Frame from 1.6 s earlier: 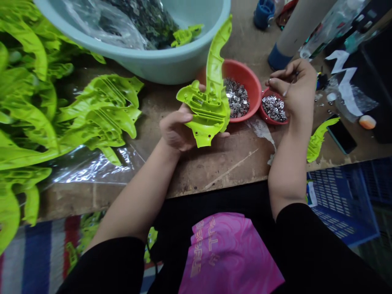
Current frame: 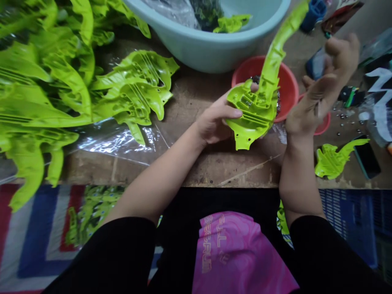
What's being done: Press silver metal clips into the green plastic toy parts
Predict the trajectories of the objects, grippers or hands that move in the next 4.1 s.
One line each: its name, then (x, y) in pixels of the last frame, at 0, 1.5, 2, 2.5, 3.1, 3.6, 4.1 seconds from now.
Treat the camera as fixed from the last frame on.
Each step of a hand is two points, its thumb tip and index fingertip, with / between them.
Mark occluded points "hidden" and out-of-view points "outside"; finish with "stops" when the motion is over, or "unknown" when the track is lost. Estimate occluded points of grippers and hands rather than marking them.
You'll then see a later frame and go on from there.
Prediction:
green plastic toy shell: (256, 108) (251, 96) (252, 97) (257, 98) (263, 105) hidden hidden
green plastic toy shell: (135, 100) (135, 100) (135, 100) (135, 100) (135, 100) (135, 100) (172, 111)
small clear-handled screwdriver: (320, 98) (265, 99) (269, 101) (322, 82) (325, 87) hidden hidden
left hand: (244, 111)/(259, 88) (262, 101)/(252, 84) (255, 97)/(244, 88) (256, 103)/(237, 95) (250, 106)/(242, 98) (204, 141)/(211, 122) (188, 142)/(184, 119)
right hand: (245, 101)/(256, 93) (252, 105)/(263, 101) (245, 102)/(267, 89) (326, 67)/(294, 94) (336, 52)/(304, 71) unknown

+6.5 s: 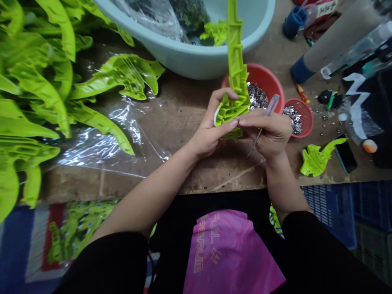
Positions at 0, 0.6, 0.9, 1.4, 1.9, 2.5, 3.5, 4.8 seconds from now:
green plastic toy shell: (235, 102) (236, 104) (236, 107) (238, 114) (238, 117) (238, 115) (242, 115) (235, 145)
small clear-handled screwdriver: (264, 123) (261, 126) (260, 125) (261, 123) (258, 121) (316, 112) (313, 103) (277, 119)
left hand: (239, 127)/(231, 98) (240, 127)/(230, 101) (241, 127)/(230, 100) (247, 136)/(238, 110) (245, 137)/(240, 112) (239, 128)/(233, 96) (241, 128)/(242, 90) (240, 146)/(256, 125)
right hand: (239, 129)/(238, 126) (237, 128)/(235, 119) (239, 123)/(233, 120) (250, 119)/(243, 115) (246, 119)/(241, 115) (304, 93)/(296, 93) (294, 102)/(314, 99) (248, 127)/(258, 133)

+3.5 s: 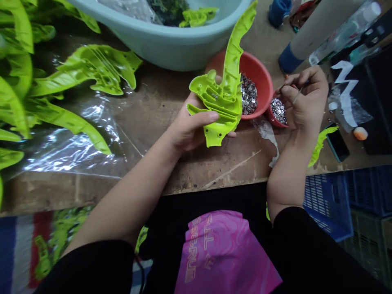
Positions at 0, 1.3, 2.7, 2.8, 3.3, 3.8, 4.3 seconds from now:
green plastic toy shell: (220, 100) (223, 131) (224, 106) (225, 106) (231, 109) (225, 99) (233, 102)
small clear-handled screwdriver: (301, 88) (262, 104) (237, 109) (235, 110) (239, 111) (235, 103) (304, 87)
left hand: (222, 116)/(223, 76) (224, 136)/(242, 115) (224, 112)/(222, 92) (228, 113)/(223, 92) (229, 105)/(227, 97) (224, 102)/(218, 87) (222, 103)/(219, 97)
right hand: (281, 89)/(302, 85) (232, 115)/(245, 123) (234, 111)/(232, 112) (231, 113)/(231, 114) (234, 115)/(251, 95) (230, 102)/(248, 82) (313, 73)/(280, 70)

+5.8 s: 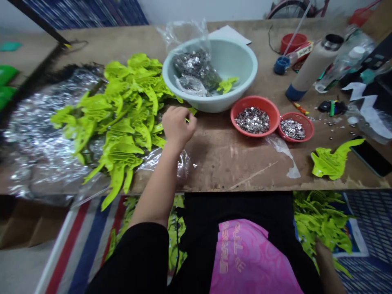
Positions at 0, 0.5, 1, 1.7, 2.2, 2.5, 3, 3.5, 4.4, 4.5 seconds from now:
green plastic toy shell: (190, 112) (222, 156) (233, 112) (218, 117) (223, 123) (222, 124) (226, 126) (221, 124) stops
small clear-handled screwdriver: hidden (314, 203) (278, 122) (262, 106) (258, 123) (253, 126) (258, 126) (318, 110) (256, 120) (250, 124)
left hand: (195, 116)/(194, 118) (217, 167)/(219, 150) (231, 125)/(225, 111) (220, 121)/(222, 114) (232, 133)/(227, 119) (234, 134)/(230, 123) (240, 141)/(234, 128) (232, 133)/(226, 120) (230, 131)/(230, 119) (230, 131)/(230, 119)

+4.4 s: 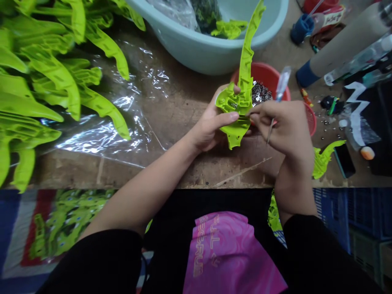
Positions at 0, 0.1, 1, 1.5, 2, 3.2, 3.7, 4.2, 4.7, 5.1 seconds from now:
green plastic toy shell: (236, 106) (236, 106) (239, 115) (234, 105) (238, 110) (237, 105) (238, 107) (239, 109) (240, 111) (243, 124)
small clear-handled screwdriver: (276, 105) (269, 110) (288, 108) (300, 110) (306, 111) (314, 105) (282, 110) (281, 113) (286, 117) (293, 119)
left hand: (240, 114)/(237, 92) (240, 114)/(237, 92) (229, 113)/(244, 99) (223, 109)/(238, 84) (231, 118)/(243, 88) (232, 120)/(238, 86) (242, 120)/(240, 93) (244, 120)/(242, 95) (247, 119)/(245, 97) (247, 135)/(255, 113)
right hand: (256, 117)/(272, 128) (242, 124)/(258, 137) (248, 114)/(266, 126) (291, 124)/(300, 116) (298, 120)/(307, 114) (293, 108)/(308, 109) (247, 120)/(275, 124) (237, 127)/(262, 131) (245, 123)/(267, 139) (242, 137)/(270, 144)

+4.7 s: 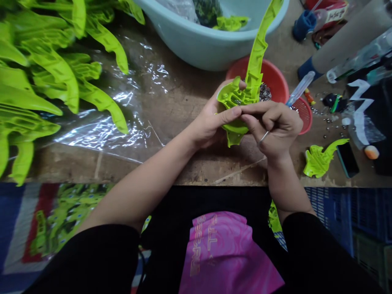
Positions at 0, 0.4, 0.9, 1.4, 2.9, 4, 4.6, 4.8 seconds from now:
green plastic toy shell: (239, 104) (241, 118) (238, 114) (240, 131) (238, 134) (243, 107) stops
small clear-handled screwdriver: (286, 109) (293, 110) (290, 111) (298, 105) (285, 110) (277, 107) (263, 104) (263, 106)
left hand: (245, 110)/(244, 90) (245, 127)/(254, 107) (245, 118)/(249, 99) (238, 134)/(257, 120) (231, 136)/(253, 126) (241, 106)/(239, 90) (245, 99)/(240, 90) (239, 95)/(237, 88)
right hand: (243, 115)/(266, 132) (240, 129)/(269, 138) (239, 127)/(266, 139) (251, 111)/(275, 132) (250, 117)/(261, 132) (260, 104)/(252, 82) (249, 108)/(236, 104) (247, 106)/(259, 97)

